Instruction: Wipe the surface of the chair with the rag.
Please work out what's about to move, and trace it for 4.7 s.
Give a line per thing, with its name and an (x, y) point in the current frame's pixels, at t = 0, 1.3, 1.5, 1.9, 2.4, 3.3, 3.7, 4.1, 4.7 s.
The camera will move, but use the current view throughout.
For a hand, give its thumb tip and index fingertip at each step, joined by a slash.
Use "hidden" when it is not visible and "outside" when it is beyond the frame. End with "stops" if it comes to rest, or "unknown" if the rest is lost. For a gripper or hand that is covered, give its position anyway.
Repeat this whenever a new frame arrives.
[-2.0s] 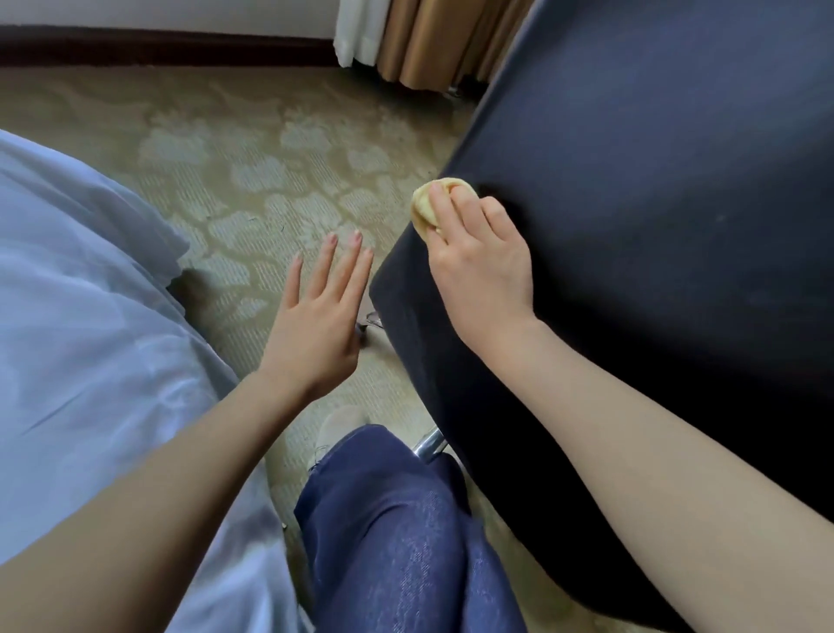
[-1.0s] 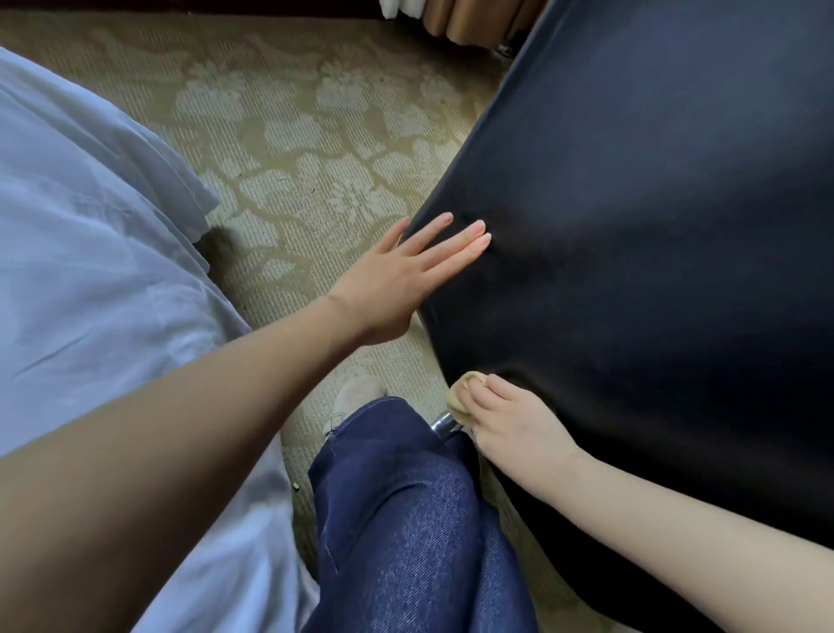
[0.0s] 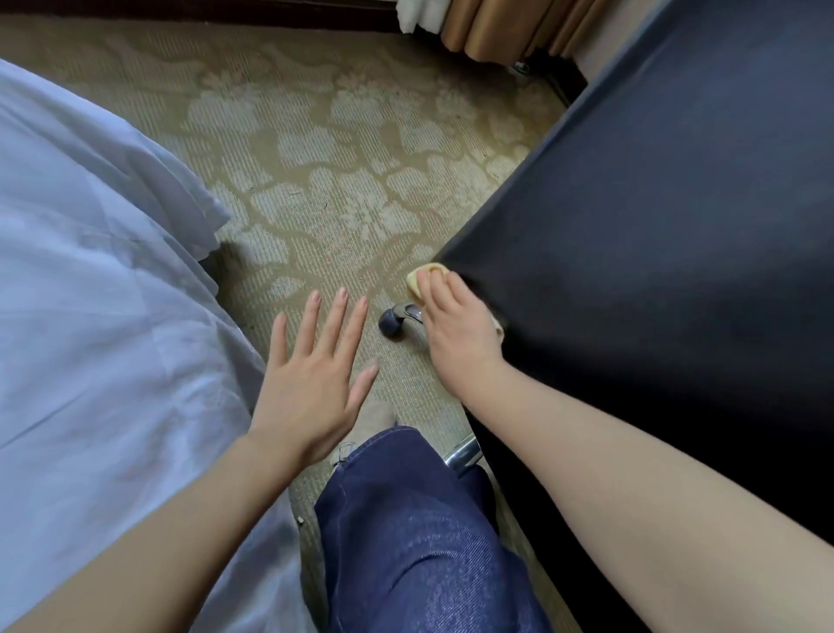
yellow rag: (430, 283) (741, 600) outside hidden (701, 468) hidden hidden outside outside
left hand: (376, 359)/(359, 296) (607, 412)/(565, 327) (697, 414)/(663, 290) outside outside unknown
right hand: (422, 326)/(415, 277) outside/(764, 596) outside unknown

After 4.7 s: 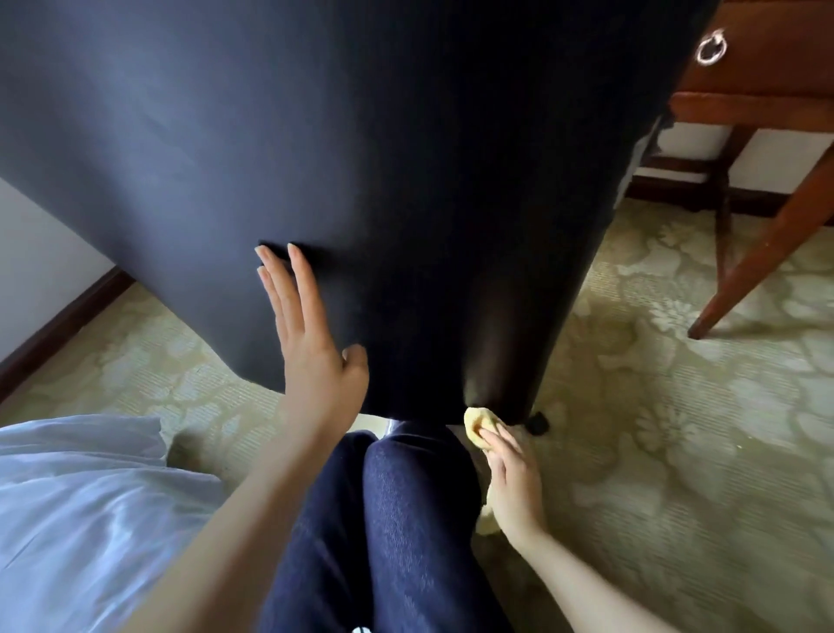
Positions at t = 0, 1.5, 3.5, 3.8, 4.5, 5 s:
yellow rag: (482, 431) (429, 21) hidden hidden hidden hidden
black swivel chair: (384, 189) (384, 189) (384, 189) (384, 189) (348, 235) (293, 173)
left hand: (341, 354)/(290, 245) (169, 271)/outside unknown
right hand: (490, 456)/(480, 424) outside unknown

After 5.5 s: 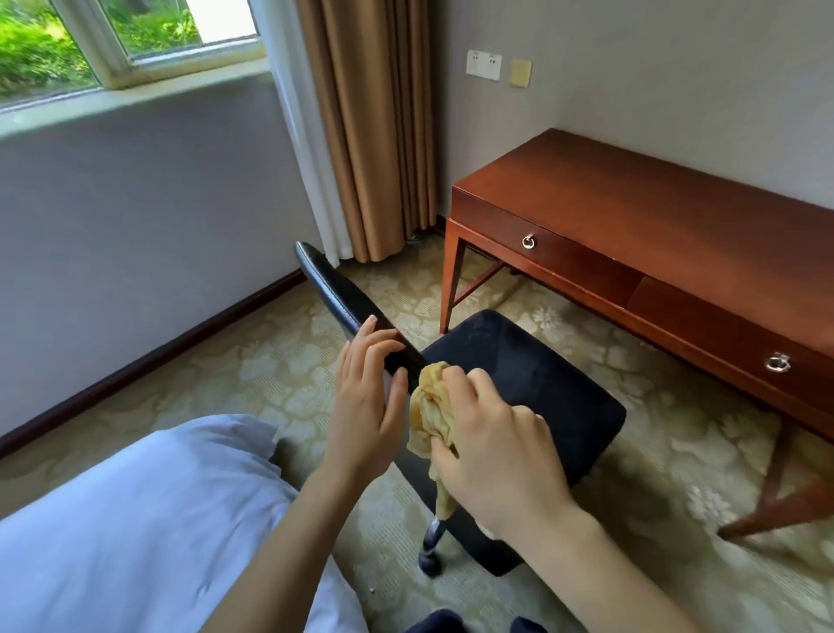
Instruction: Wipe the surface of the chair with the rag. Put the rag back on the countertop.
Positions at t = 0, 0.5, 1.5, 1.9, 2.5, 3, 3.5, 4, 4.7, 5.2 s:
yellow rag: (433, 420) (502, 460) outside outside hidden hidden hidden hidden hidden hidden
black swivel chair: (469, 411) (560, 426) (732, 482) (732, 482) hidden hidden hidden hidden hidden hidden
left hand: (398, 364)/(404, 343) (441, 424)/(401, 388) outside outside unknown
right hand: (425, 440)/(441, 395) (488, 462)/(503, 442) outside outside unknown

